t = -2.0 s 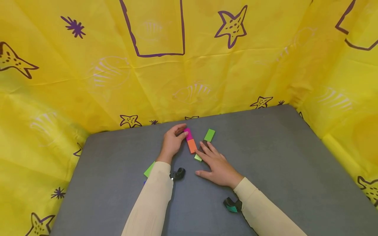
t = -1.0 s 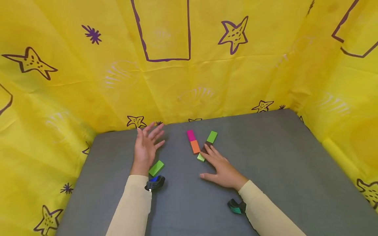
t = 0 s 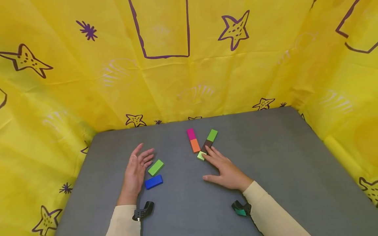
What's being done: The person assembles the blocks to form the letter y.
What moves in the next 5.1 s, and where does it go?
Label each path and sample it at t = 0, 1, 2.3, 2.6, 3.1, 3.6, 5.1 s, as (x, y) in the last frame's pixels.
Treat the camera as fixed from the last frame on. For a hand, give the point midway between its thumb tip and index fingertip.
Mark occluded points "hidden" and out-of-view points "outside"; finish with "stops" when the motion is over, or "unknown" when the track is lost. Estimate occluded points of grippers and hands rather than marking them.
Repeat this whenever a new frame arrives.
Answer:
green rectangular block: (155, 167) (154, 159) (153, 156) (155, 155) (166, 156) (179, 160) (196, 166)
left hand: (138, 150) (151, 159) (151, 156) (153, 155) (165, 157) (179, 160) (191, 168)

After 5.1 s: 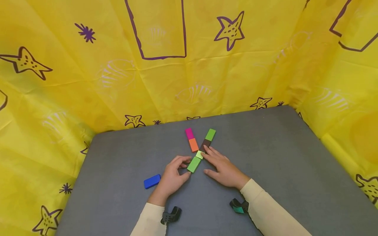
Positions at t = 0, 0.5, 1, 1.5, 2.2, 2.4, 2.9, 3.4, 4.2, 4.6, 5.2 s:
left hand: (189, 167) (190, 167) (190, 167) (181, 157) (150, 149) (139, 149) (118, 155) (119, 165) (152, 178) (153, 179) (151, 175)

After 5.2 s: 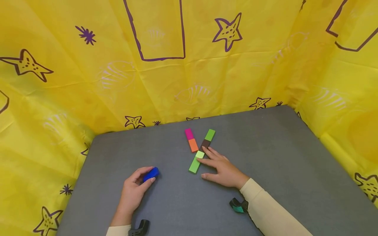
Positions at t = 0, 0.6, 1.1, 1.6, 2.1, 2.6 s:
blue rectangular block: (151, 174) (162, 175) (176, 177) (183, 178) (186, 180) (188, 180)
left hand: (151, 175) (162, 175) (176, 177) (185, 177) (178, 179) (181, 182)

